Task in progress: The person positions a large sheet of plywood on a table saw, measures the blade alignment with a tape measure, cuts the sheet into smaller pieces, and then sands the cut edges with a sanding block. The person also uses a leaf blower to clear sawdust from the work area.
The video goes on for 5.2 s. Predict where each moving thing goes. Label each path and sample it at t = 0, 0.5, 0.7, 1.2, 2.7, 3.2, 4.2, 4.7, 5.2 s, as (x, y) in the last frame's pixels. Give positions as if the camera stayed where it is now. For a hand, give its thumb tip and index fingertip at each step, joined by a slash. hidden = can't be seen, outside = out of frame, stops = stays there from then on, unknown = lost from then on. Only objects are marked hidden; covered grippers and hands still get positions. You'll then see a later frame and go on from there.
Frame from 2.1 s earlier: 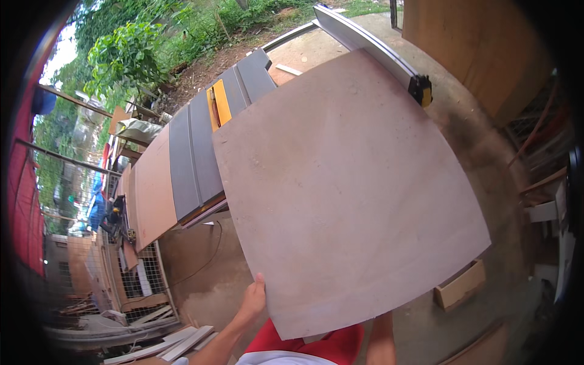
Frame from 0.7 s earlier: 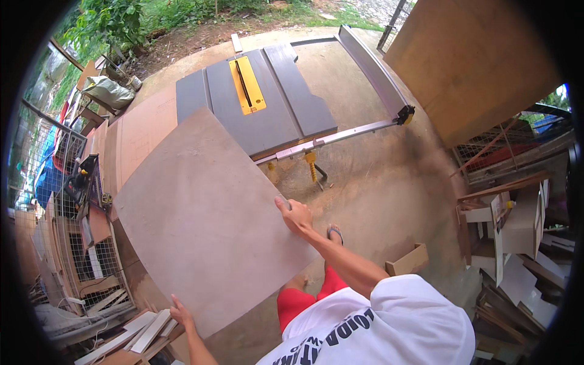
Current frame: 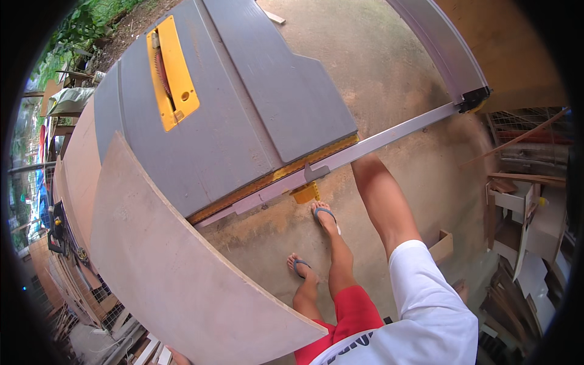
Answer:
large plywood sheet: (173, 274) (178, 267) (181, 261) (187, 252) (335, 244) (363, 220) (349, 204) (352, 208) (340, 201)
aluminium table saw rip fence: (447, 46) (447, 46) (447, 46) (441, 26) (392, 15) stops
left hand: (168, 340)/(179, 340) (166, 343)/(175, 338) (163, 336)/(173, 335) (164, 335)/(176, 333) (246, 327)/(250, 331) (268, 314)/(264, 314) (272, 309)/(270, 305) (271, 308)/(268, 310) (250, 318)/(249, 307)
right hand: (351, 96)/(334, 91) (330, 176)/(318, 168) (323, 194)/(313, 182) (309, 179)/(302, 189) (456, 248)/(456, 248) (468, 228)/(462, 228) (463, 274)/(446, 271) (459, 276)/(439, 264) unknown

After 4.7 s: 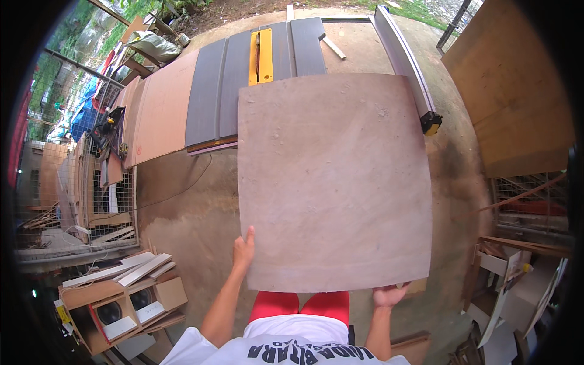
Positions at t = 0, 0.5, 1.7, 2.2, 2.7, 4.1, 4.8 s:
large plywood sheet: (333, 178) (315, 178) (313, 173) (315, 176) (314, 178) (194, 135) (186, 130)
left hand: (252, 227)/(247, 240) (235, 224)/(235, 228) (238, 222)/(233, 223) (237, 225)/(234, 227) (229, 224)/(232, 229) (139, 173)/(138, 182) (132, 151)/(125, 148)

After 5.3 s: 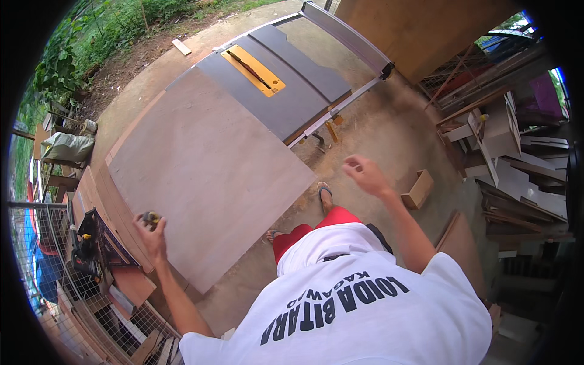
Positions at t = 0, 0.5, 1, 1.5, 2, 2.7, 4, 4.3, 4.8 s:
yellow and black tape measure: (151, 220) (364, 116) (354, 98) (253, 104) (250, 97) (248, 86) (254, 79) stops
left hand: (162, 218)/(143, 212) (347, 133)/(338, 136) (347, 115)/(335, 121) (250, 116)/(246, 121) (246, 111)/(244, 118) (251, 92)/(244, 91) (258, 94)/(249, 88) stops
right hand: (344, 168)/(344, 163) (357, 131)/(350, 122) (372, 84)/(368, 82) (365, 50)/(366, 52) (335, 50)/(333, 53) (332, 52)/(331, 54) (350, 132)/(341, 135) (347, 135)/(340, 135) (349, 141)/(346, 139)

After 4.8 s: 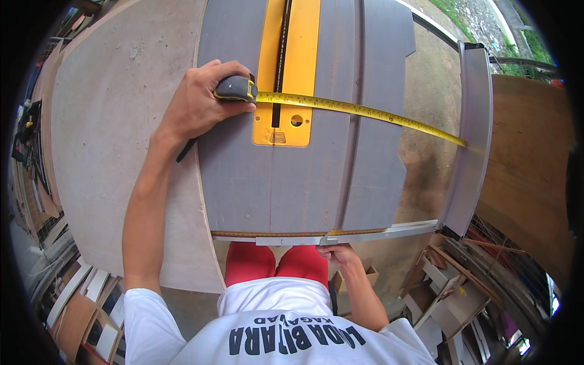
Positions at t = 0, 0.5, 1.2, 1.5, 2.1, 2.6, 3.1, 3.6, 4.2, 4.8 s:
yellow and black tape measure: (235, 89) (236, 90) (236, 89) (236, 89) (237, 91) (231, 96) (236, 94) (239, 94) (238, 94) (115, 267)
left hand: (249, 106)/(247, 81) (249, 107)/(245, 81) (249, 108)/(242, 82) (249, 108)/(243, 83) (250, 107)/(243, 82) (229, 107)/(224, 86) (238, 106)/(232, 82) (245, 111)/(239, 88) (243, 113)/(237, 91) (117, 222)/(117, 206)
right hand: (318, 249)/(320, 240) (316, 250)/(320, 242) (317, 253)/(321, 241) (316, 250)/(320, 240) (359, 214)/(352, 207) (380, 172)/(372, 161) (373, 181)/(370, 173) (367, 193)/(364, 187) (356, 199)/(354, 196) (340, 274)/(340, 277)

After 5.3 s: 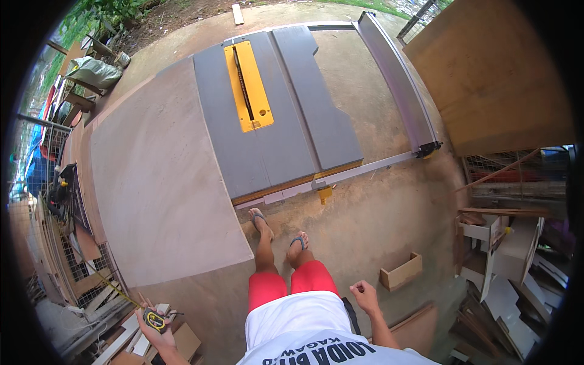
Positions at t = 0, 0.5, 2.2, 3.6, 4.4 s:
large plywood sheet: (160, 178) (160, 178) (164, 208) (337, 212) (333, 204)
yellow and black tape measure: (155, 320) (132, 309) (80, 251) stops
left hand: (137, 311)/(143, 304) (126, 296)/(135, 296) (124, 273)/(134, 283) (278, 282)/(271, 286) (218, 206)/(222, 198)
right hand: (351, 288)/(355, 288) (321, 273)/(323, 275) (267, 255)/(279, 257) (425, 241)/(432, 243) (364, 294)/(358, 291)

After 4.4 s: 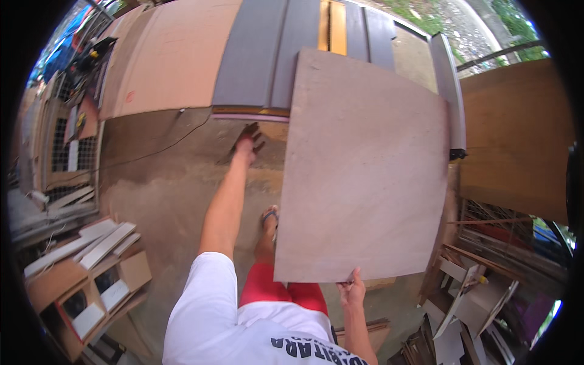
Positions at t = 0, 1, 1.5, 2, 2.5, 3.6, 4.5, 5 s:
large plywood sheet: (365, 164) (374, 169) (392, 181) (399, 183) (389, 175) (400, 171) (388, 167) (402, 159)
left hand: (250, 126)/(256, 121) (236, 181)/(237, 182) (336, 268)/(337, 265) (344, 269)/(341, 265) (348, 268)/(344, 265) (346, 266)/(342, 262) (348, 263)/(348, 261) (350, 258)/(346, 255)
right hand: (358, 267)/(349, 264) (363, 267)/(351, 270) (353, 279)/(345, 280) (408, 138)/(421, 122) unknown

